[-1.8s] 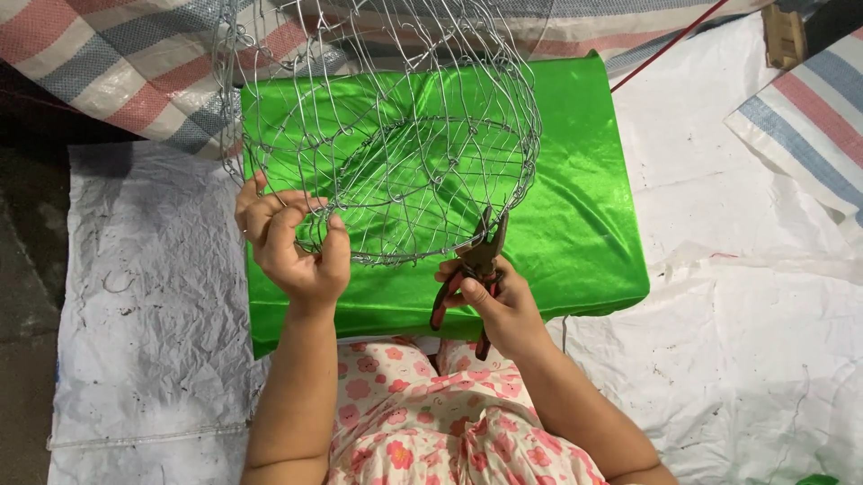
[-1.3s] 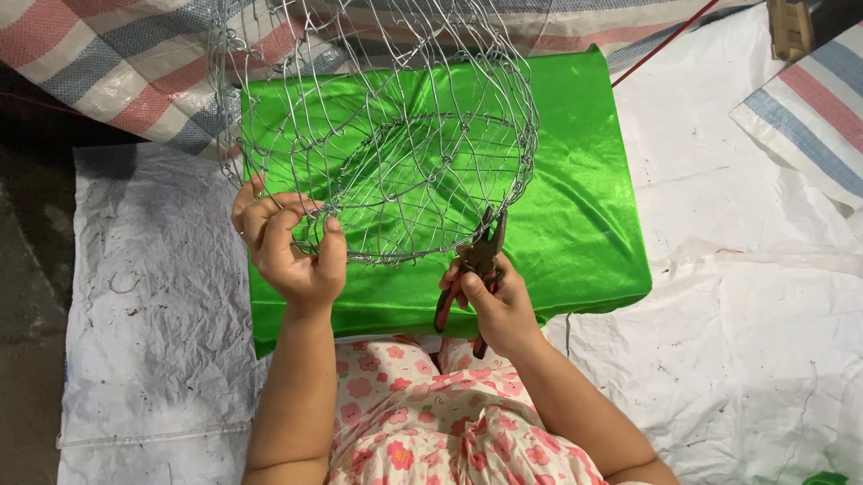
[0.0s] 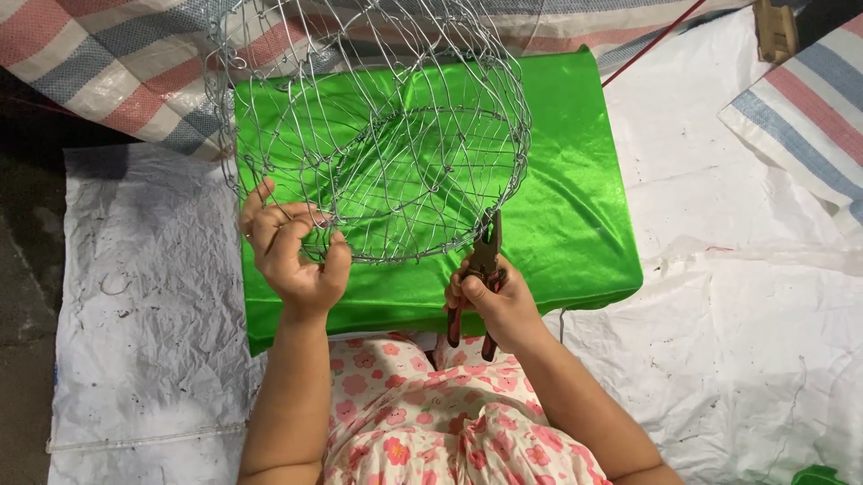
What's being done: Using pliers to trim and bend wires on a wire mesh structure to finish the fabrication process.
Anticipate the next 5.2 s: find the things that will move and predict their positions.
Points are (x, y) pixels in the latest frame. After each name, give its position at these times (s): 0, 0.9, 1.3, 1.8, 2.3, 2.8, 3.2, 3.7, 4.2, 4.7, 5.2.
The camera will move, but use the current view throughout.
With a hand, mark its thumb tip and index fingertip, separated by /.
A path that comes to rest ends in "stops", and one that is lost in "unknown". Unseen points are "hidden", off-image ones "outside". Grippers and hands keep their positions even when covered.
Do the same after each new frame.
silver wire mesh basket: (375, 119) (376, 165) (382, 169) (393, 170) (400, 164) stops
pliers with red and black handles: (480, 276) (500, 318) (474, 302) (484, 296) (504, 377) (497, 383) (499, 380) (483, 382) (478, 362) (478, 359) (464, 365)
left hand: (335, 227)/(323, 227) (349, 269)/(346, 266) (355, 277)/(350, 277) (360, 287)/(358, 290) (369, 310)/(340, 291) (465, 381)/(460, 360) (461, 388)/(453, 386) (479, 405)/(486, 383) (470, 372)/(469, 352) (460, 375)/(464, 358) (439, 372)/(450, 360)
right hand: (465, 275)/(460, 267) (490, 326)/(481, 298) (455, 312)/(456, 289) (469, 310)/(471, 296) (502, 411)/(465, 361) (484, 417)/(453, 381) (485, 417)/(457, 380) (469, 411)/(454, 407) (459, 387)/(461, 383) (463, 385)/(460, 379) (452, 400)/(452, 407)

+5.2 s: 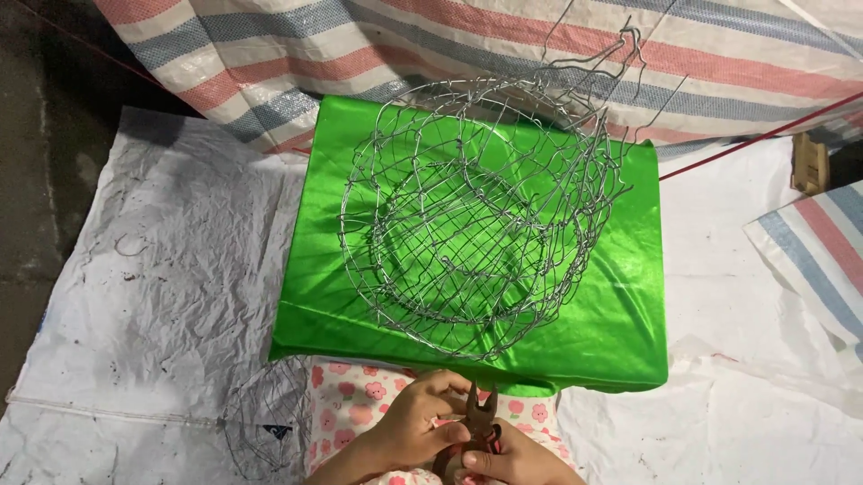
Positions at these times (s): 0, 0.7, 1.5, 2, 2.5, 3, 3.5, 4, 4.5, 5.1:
silver wire mesh basket: (479, 216) (479, 216) (479, 216) (479, 216) (481, 215) (481, 216) (484, 215) (487, 197) (486, 200) (489, 204)
pliers with red and black handles: (480, 428) (511, 412) (539, 402) (514, 375) (509, 364) (509, 364) (510, 363) (517, 404) (514, 357) (514, 351)
left hand: (470, 436)/(472, 422) (459, 408)/(463, 396) (471, 403)/(472, 369) (476, 388)/(475, 350) (478, 365)/(487, 357) (478, 367)/(487, 361) (481, 365)/(490, 361) (483, 337)/(494, 329) (484, 334)/(499, 339) (486, 332)/(490, 373)
right hand: (463, 464)/(460, 471) (495, 433)/(477, 396) (522, 413)/(506, 389) (504, 399)/(498, 367) (498, 390)/(492, 363) (498, 386)/(497, 374) (500, 385)/(499, 370) (502, 427)/(485, 400) (501, 390)/(503, 371) (507, 379)/(512, 365)

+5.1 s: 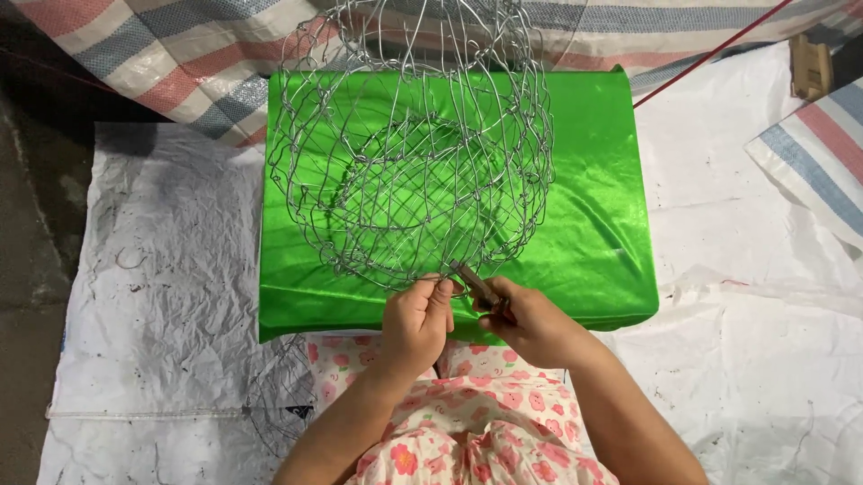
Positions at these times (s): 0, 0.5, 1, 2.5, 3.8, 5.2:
silver wire mesh basket: (411, 140) (408, 139) (409, 139) (409, 138) (410, 170) (406, 171)
pliers with red and black handles: (487, 295) (484, 291) (480, 293) (524, 313) (515, 336) (522, 315)
left hand: (444, 278)/(455, 318) (442, 275)/(448, 322) (441, 276)/(445, 321) (424, 290)/(443, 293) (431, 325)/(442, 319) (432, 331)/(440, 323)
right hand: (482, 324)/(486, 309) (479, 319)/(477, 302) (476, 320)/(474, 304) (508, 327)/(488, 308) (509, 354)/(488, 334) (532, 305)/(492, 303)

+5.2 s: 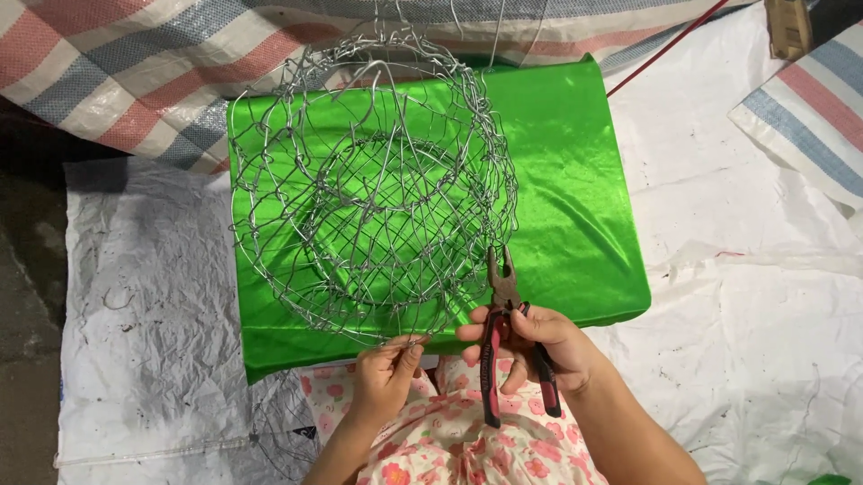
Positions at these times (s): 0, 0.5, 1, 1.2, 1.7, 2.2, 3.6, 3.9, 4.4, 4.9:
pliers with red and black handles: (510, 326) (497, 323) (495, 317) (491, 314) (506, 317) (551, 257) (548, 243) (538, 243) (535, 241) (586, 275)
left hand: (420, 350)/(428, 341) (425, 350)/(430, 341) (429, 342)/(435, 341) (430, 344)/(434, 343) (430, 346)/(436, 342) (428, 347)/(435, 342) (430, 349)/(433, 352) (429, 349)/(433, 347) (428, 349)/(433, 347) (407, 360)/(409, 350)
right hand: (518, 316)/(478, 316) (511, 291)/(471, 294) (501, 294)/(475, 298) (490, 296)/(470, 301) (500, 322)/(475, 308) (552, 280)/(558, 238) (557, 245)/(546, 209) (543, 247)/(546, 216) (537, 257)/(532, 228) (569, 277)/(566, 255)

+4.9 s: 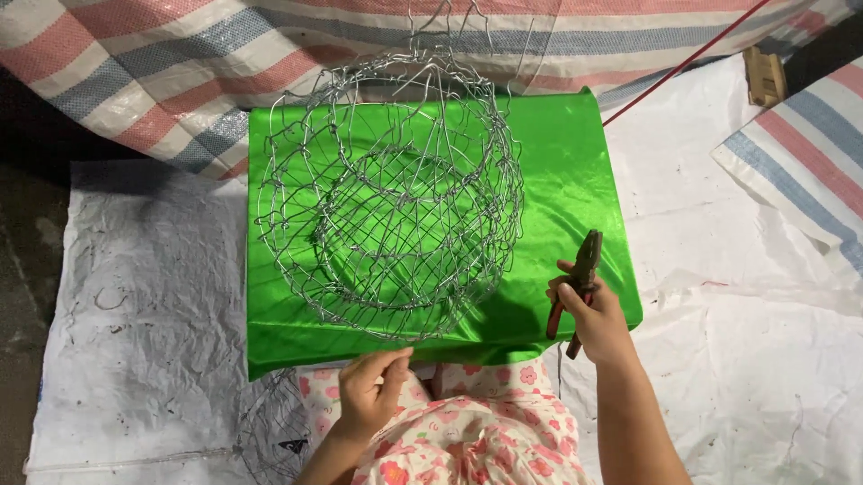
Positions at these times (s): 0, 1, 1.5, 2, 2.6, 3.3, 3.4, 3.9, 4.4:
silver wire mesh basket: (391, 198) (391, 198) (400, 172) (383, 179) (383, 157) (398, 167) stops
pliers with red and black handles: (580, 287) (496, 373) (478, 364) (499, 361) (508, 354) (514, 260) (514, 260) (499, 257) (491, 253)
left hand: (408, 361)/(410, 351) (338, 227)/(308, 179) (332, 160)/(332, 124) (286, 180)/(292, 143) (388, 242)/(363, 215) (429, 244)/(395, 207) (431, 244)/(396, 201) (435, 245)/(392, 192) (439, 245)/(397, 189)
right hand: (564, 288)/(562, 268) (489, 405)/(473, 367) (468, 395)/(454, 363) (484, 381)/(473, 348) (495, 374)/(481, 330) (518, 297)/(511, 270) (520, 296)/(513, 274) (505, 288)/(517, 291) (490, 289)/(497, 283)

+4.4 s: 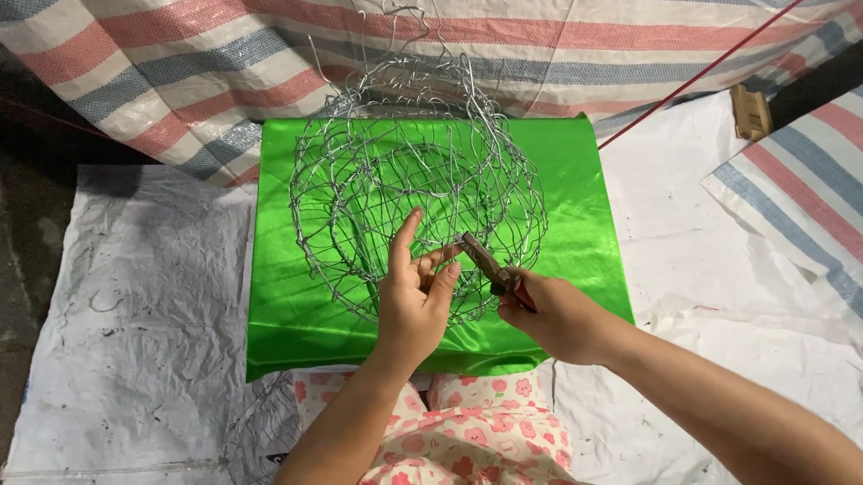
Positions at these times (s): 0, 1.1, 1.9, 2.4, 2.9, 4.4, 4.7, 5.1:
pliers with red and black handles: (500, 276) (504, 280) (513, 285) (546, 334) (541, 334) (515, 319) (509, 315) (510, 311)
left hand: (455, 265)/(417, 211) (456, 267)/(422, 214) (456, 267)/(421, 215) (464, 286)/(422, 234) (457, 407)/(439, 412) (456, 410)/(437, 421) (474, 383)/(482, 354) (485, 337)/(474, 297)
right hand: (500, 311)/(505, 305) (504, 317)/(503, 289) (516, 324)/(516, 301) (557, 364)/(559, 361) (552, 368)/(550, 366) (528, 341)/(512, 308) (520, 340)/(510, 310) (519, 341)/(505, 311)

